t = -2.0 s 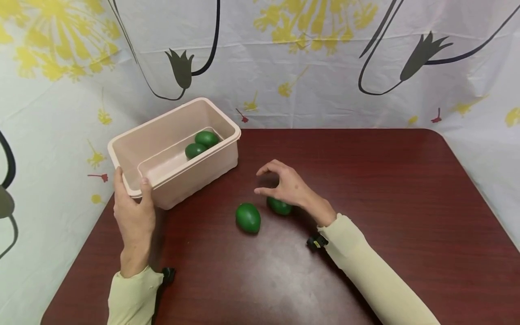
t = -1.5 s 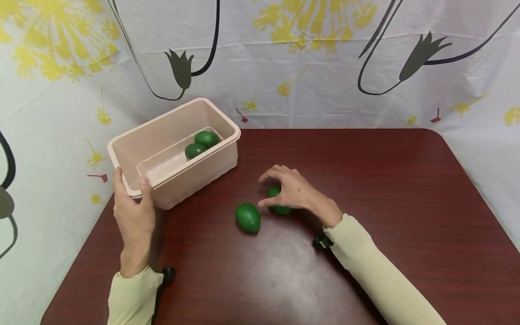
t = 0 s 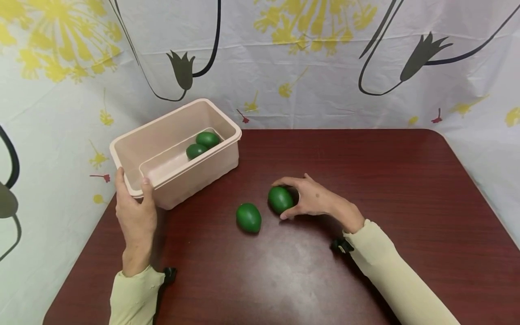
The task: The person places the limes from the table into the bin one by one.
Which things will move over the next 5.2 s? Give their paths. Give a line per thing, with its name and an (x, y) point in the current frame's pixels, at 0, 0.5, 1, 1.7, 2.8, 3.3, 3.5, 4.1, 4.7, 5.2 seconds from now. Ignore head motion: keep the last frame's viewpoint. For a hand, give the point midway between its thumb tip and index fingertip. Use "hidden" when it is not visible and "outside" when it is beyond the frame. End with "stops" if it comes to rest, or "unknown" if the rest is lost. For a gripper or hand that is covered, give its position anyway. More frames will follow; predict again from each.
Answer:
green lime: (280, 200) (281, 199) (281, 189) (280, 171) (269, 159) (260, 154) (256, 152) (246, 148) (243, 145) (240, 141)
right hand: (281, 201) (282, 199) (281, 190) (281, 171) (269, 159) (262, 154) (258, 152) (249, 149) (246, 146) (245, 143)

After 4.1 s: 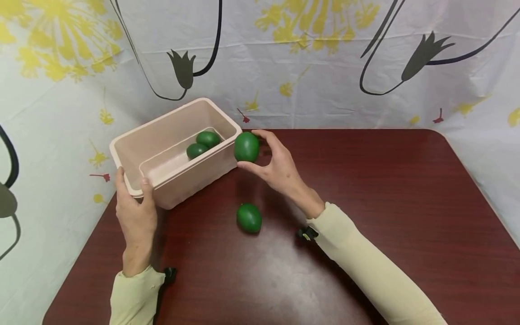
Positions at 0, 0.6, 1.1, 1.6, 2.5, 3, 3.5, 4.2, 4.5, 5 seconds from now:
green lime: (246, 147) (243, 144) (241, 141) (238, 139) (230, 136) (226, 130) (207, 142) (178, 160) stops
right hand: (250, 149) (247, 146) (245, 142) (242, 140) (235, 136) (233, 131) (236, 138) (245, 158) (248, 164) (251, 178)

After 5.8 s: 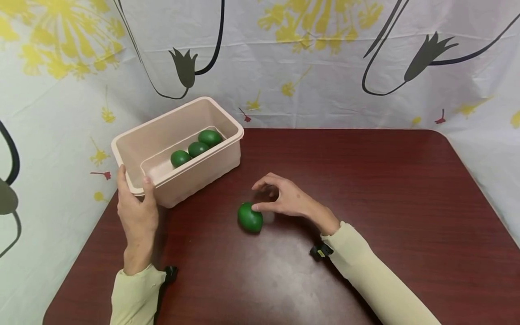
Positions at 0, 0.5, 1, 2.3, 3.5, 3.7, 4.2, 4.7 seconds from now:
green lime: (250, 218) (250, 218) (250, 218) (250, 216) (249, 197) (250, 192) (251, 176) (251, 167)
right hand: (257, 199) (258, 208) (262, 215) (254, 218) (253, 198) (254, 193) (256, 178) (257, 168)

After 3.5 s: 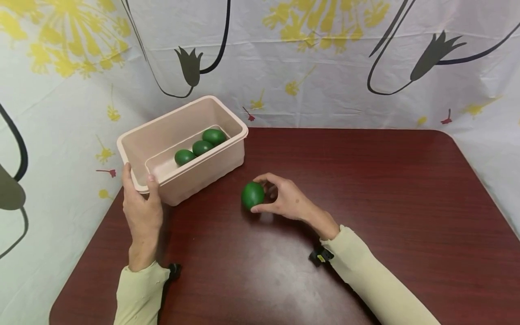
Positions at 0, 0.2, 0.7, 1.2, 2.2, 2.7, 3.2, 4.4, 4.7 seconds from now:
green lime: (253, 196) (253, 190) (255, 175) (256, 166) (253, 155) (249, 152) (247, 152) (240, 144) (238, 142)
right hand: (257, 197) (257, 192) (260, 177) (261, 167) (258, 155) (255, 153) (252, 153) (246, 146) (244, 142)

